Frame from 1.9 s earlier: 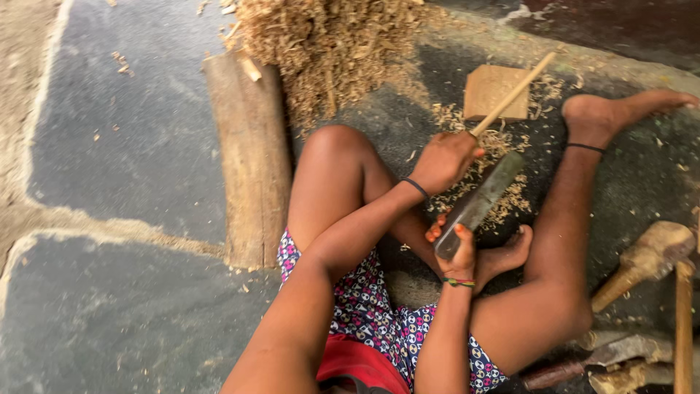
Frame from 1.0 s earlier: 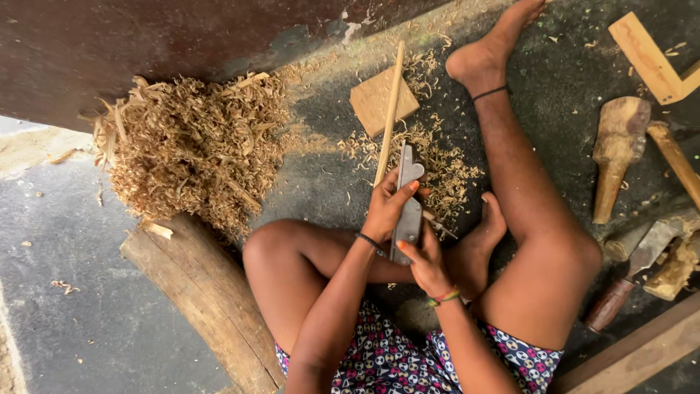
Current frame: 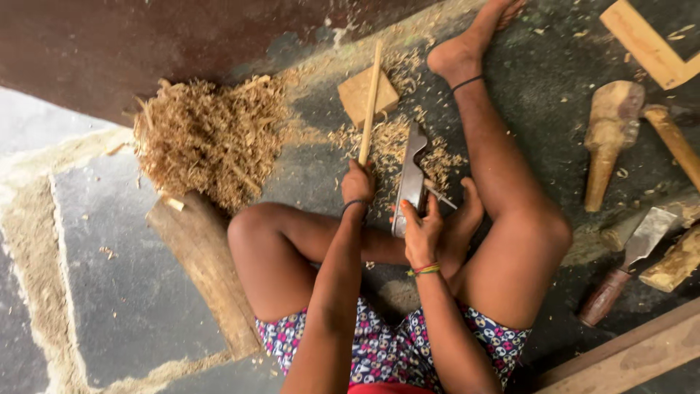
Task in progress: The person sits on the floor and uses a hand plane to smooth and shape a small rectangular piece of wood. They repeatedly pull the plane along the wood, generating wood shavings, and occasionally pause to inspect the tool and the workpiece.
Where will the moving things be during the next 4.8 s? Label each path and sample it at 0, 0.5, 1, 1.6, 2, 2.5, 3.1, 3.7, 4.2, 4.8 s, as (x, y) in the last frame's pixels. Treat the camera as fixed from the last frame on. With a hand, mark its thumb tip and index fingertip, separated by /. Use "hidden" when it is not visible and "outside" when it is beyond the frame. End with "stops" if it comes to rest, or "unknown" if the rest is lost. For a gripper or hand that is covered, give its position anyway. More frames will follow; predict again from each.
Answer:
dark hand plane: (410, 181) (406, 170) (356, 161) (359, 135) (359, 138) (372, 102) (374, 75) (360, 162) (366, 81) (359, 127)
long thin wooden stick: (369, 118) (364, 111) (338, 73) stops
left hand: (368, 161)/(357, 167) (360, 159)/(349, 164) (377, 153)/(371, 137) (389, 120)/(377, 124) (388, 124)/(386, 124) (402, 81)/(393, 85) (396, 59)/(394, 57) (387, 147)/(382, 148) (396, 58)/(385, 65) (388, 110)/(374, 120)
right hand: (402, 201)/(414, 189) (398, 190)/(417, 179) (351, 186)/(367, 165) (359, 163)/(369, 146) (357, 167)/(374, 143) (370, 135)/(380, 117) (372, 108)/(385, 93) (359, 188)/(376, 160) (368, 111)/(378, 86) (362, 155)/(374, 122)

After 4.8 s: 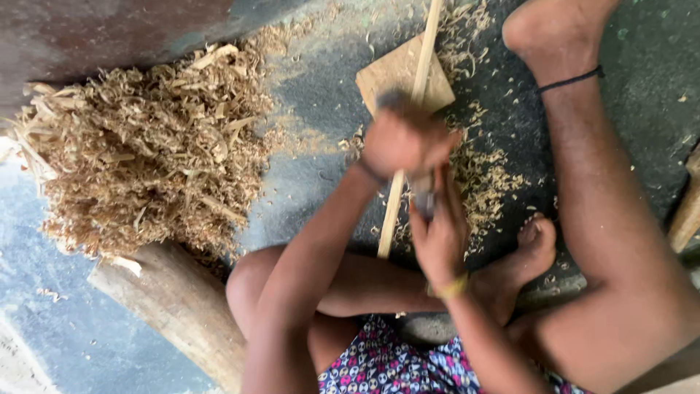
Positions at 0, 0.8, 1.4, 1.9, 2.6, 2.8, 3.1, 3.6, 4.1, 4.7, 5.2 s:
dark hand plane: (410, 156) (409, 201) (422, 115) (416, 141) (410, 184) (416, 125) (422, 107) (408, 194) (424, 117) (421, 132) (412, 156)
left hand: (458, 134)/(430, 139) (461, 207)/(431, 191) (489, 101)/(445, 95) (470, 129)/(432, 127) (459, 182)/(420, 170) (475, 110)/(430, 104) (487, 95)/(442, 82) (462, 209)/(428, 183) (493, 113)/(448, 87) (487, 127)/(450, 111) (475, 163)/(443, 134)
right hand: (415, 203)/(442, 165) (408, 239)/(437, 214) (417, 166)/(440, 143) (415, 188)/(441, 157) (402, 229)/(432, 196) (412, 179)/(437, 146) (411, 163)/(441, 129) (389, 238)/(412, 228) (397, 172)/(440, 137) (401, 187)/(424, 172) (387, 206)/(419, 189)

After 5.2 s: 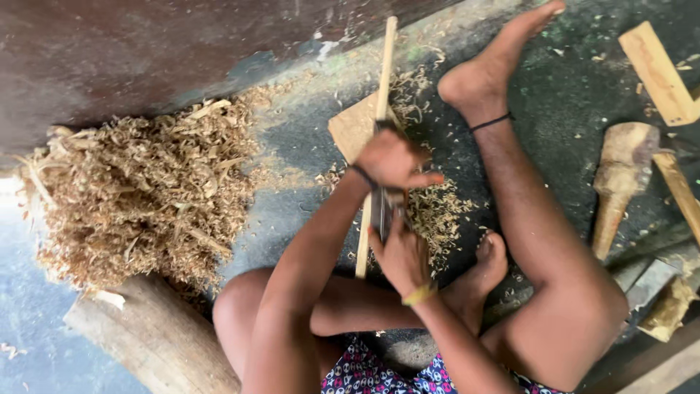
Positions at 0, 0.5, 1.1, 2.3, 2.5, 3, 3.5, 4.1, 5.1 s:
dark hand plane: (387, 184) (393, 141) (384, 211) (399, 148) (394, 147) (392, 186) (400, 133) (399, 130) (386, 193)
left hand: (437, 184)/(409, 166) (449, 140)/(421, 124) (434, 205)/(406, 196) (445, 135)/(422, 118) (444, 128)/(421, 108) (442, 188)/(420, 165) (456, 118)/(438, 93) (440, 103)/(418, 96) (411, 173)/(401, 165)
right hand: (370, 228)/(396, 212) (380, 189)/(408, 166) (372, 260)/(393, 255) (388, 201)/(405, 193) (386, 194)/(412, 167) (383, 236)/(403, 222) (389, 178)/(412, 158) (399, 180)/(421, 144) (381, 239)/(403, 215)

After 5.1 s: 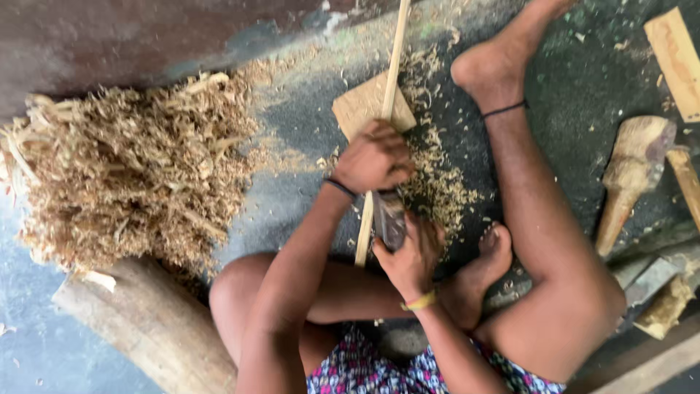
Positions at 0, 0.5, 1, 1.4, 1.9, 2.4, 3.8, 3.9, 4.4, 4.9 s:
dark hand plane: (385, 188) (387, 188) (386, 149) (385, 202) (393, 107) (404, 149) (393, 143) (387, 171) (419, 78) (478, 198)
left hand: (413, 168)/(402, 159) (423, 162)/(407, 158) (417, 119)/(409, 118) (419, 173)/(407, 166) (433, 67)/(404, 76) (439, 120)/(446, 120) (430, 104)/(417, 110) (428, 135)/(414, 136) (466, 36)/(462, 31) (324, 94)/(314, 90)
right hand: (378, 235)/(401, 212) (374, 231)/(405, 200) (376, 201)/(399, 165) (376, 244)/(396, 219) (389, 161)/(415, 114) (391, 196)/(420, 162) (388, 192)/(413, 154) (383, 222)/(404, 186) (416, 132)/(429, 113) (493, 242)/(478, 199)

